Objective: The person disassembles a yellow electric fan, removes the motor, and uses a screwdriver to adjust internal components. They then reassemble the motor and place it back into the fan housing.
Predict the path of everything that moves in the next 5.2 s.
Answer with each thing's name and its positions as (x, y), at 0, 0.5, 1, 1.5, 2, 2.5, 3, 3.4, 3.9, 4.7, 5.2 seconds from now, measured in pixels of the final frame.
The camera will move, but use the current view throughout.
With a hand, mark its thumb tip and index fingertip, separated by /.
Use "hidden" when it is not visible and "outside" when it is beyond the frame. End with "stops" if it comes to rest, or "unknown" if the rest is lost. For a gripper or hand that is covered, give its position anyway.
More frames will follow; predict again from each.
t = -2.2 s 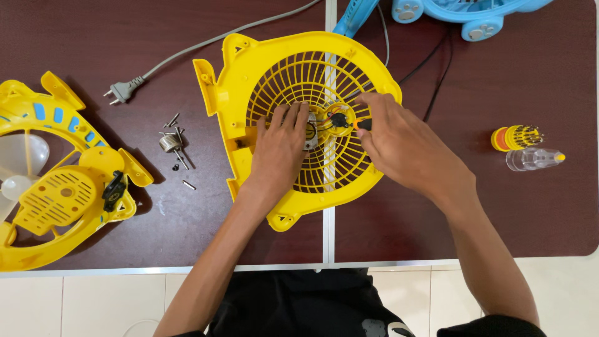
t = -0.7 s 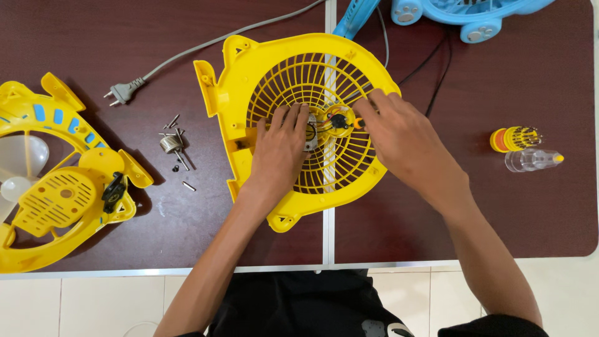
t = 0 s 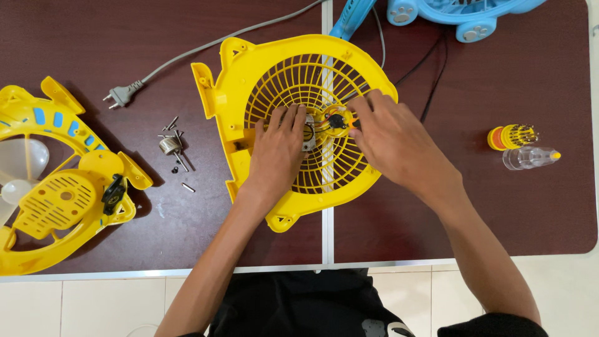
right hand: (353, 136)/(353, 110) (357, 131)/(359, 105) (349, 122)/(360, 98) (354, 130)/(360, 115) (363, 135)/(363, 116) (353, 133)/(366, 118) (359, 130)/(379, 121) (368, 135)/(374, 121) (380, 128)/(362, 106) (365, 130)/(361, 109) (358, 132)/(376, 117)

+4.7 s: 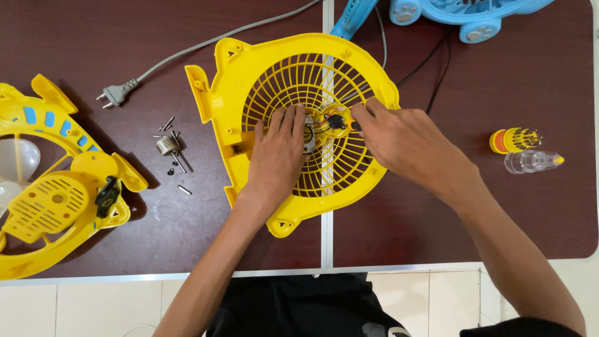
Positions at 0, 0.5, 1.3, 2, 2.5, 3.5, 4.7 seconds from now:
right hand: (365, 132)/(361, 111) (358, 134)/(376, 119) (356, 132)/(376, 118) (358, 133)/(365, 114) (356, 130)/(365, 117) (364, 135)/(377, 120) (362, 131)/(370, 111)

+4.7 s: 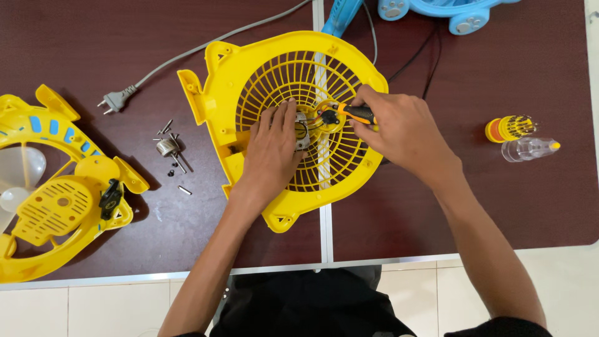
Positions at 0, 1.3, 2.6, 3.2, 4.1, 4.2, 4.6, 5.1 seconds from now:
orange and black screwdriver: (354, 112) (300, 96) (306, 94) (307, 93) (310, 93) (308, 92) (292, 99) (292, 95)
metal motor stator with copper coil: (300, 132) (294, 128) (295, 126) (295, 126) (294, 127) (294, 124) (288, 129) (289, 126)
left hand: (302, 156)/(292, 100) (282, 149)/(274, 112) (269, 146)/(274, 130) (273, 138)/(272, 132) (255, 140)/(257, 108) (252, 143)/(252, 119) (258, 141)/(258, 136) (263, 139)/(262, 133)
right hand: (353, 124)/(360, 104) (304, 150)/(294, 104) (311, 149)/(297, 100) (310, 148)/(300, 102) (311, 149)/(303, 102) (309, 148)/(301, 102) (297, 156)/(284, 105) (298, 151)/(284, 104)

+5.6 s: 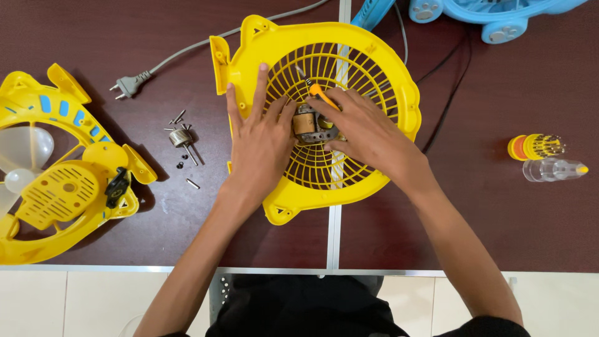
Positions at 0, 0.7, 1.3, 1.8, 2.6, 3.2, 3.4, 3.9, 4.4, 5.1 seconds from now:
orange and black screwdriver: (321, 95) (332, 86) (334, 86) (334, 90) (336, 90) (336, 91) (336, 91) (326, 90) stops
left hand: (289, 135)/(292, 103) (292, 132)/(299, 111) (296, 131)/(296, 117) (302, 139)/(299, 110) (305, 146)/(304, 102) (303, 143)/(303, 103) (274, 128)/(281, 108) (284, 122)/(279, 122) (288, 127)/(282, 128) (287, 132)/(283, 131)
right hand: (328, 152)/(311, 101) (338, 147)/(325, 99) (338, 147)/(326, 98) (338, 146)/(325, 98) (332, 147)/(327, 99) (332, 145)/(327, 98) (331, 147)/(326, 100) (320, 149)/(317, 92) (323, 148)/(316, 100) (324, 147)/(321, 99)

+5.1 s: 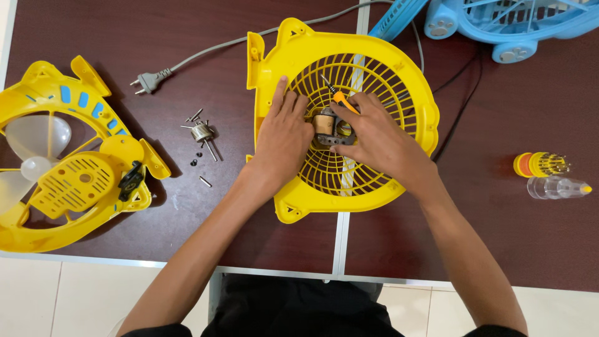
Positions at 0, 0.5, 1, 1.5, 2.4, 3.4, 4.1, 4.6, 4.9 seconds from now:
orange and black screwdriver: (343, 100) (339, 101) (340, 98) (345, 91) (346, 93) (343, 93) (238, 121) (174, 139) (186, 128)
black motor bracket: (131, 181) (131, 181) (131, 181) (131, 181) (131, 181) (131, 181) (131, 181) (142, 179) (149, 178)
left hand: (300, 137)/(295, 135) (298, 137)/(297, 134) (296, 137)/(296, 133) (307, 133)/(309, 114) (299, 132)/(304, 121) (309, 136)/(310, 113) (197, 151)/(196, 135) (137, 199)/(129, 188) (117, 208)/(102, 195)
right hand: (335, 154)/(335, 107) (340, 157)/(330, 110) (336, 152)/(329, 103) (339, 147)/(337, 97) (335, 151)/(335, 101) (331, 148)/(335, 103) (237, 159)/(229, 135) (185, 161)/(181, 152) (195, 153)/(196, 144)

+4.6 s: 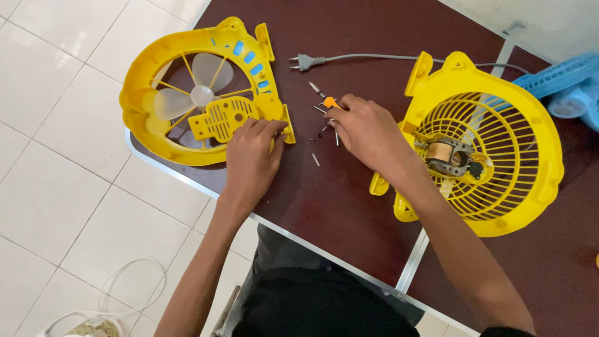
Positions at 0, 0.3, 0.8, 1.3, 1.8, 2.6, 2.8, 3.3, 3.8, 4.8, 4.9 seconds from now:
orange and black screwdriver: (331, 104) (336, 100) (302, 106) (251, 111) (266, 116) (405, 96) (460, 99) (510, 125) (507, 132) (509, 139) (508, 138)
black motor bracket: (260, 131) (267, 132) (262, 136) (259, 135) (275, 133) (368, 117) (410, 117) (453, 138) (451, 145) (453, 139) (453, 138)
left hand: (283, 139)/(283, 128) (260, 141)/(256, 126) (253, 145)/(248, 129) (239, 146)/(237, 135) (256, 144)/(254, 135) (374, 124)/(377, 113) (423, 125)/(427, 112) (463, 135)/(471, 130) (473, 144)/(480, 138) (428, 166)/(447, 131) (430, 167)/(452, 130)
right hand: (331, 124)/(330, 116) (334, 122)/(336, 116) (300, 133)/(301, 122) (261, 135)/(251, 123) (269, 138)/(264, 129) (391, 128)/(394, 110) (441, 127)/(444, 113) (485, 152)/(493, 132) (484, 156)/(490, 140) (493, 147)/(501, 140) (493, 147)/(500, 140)

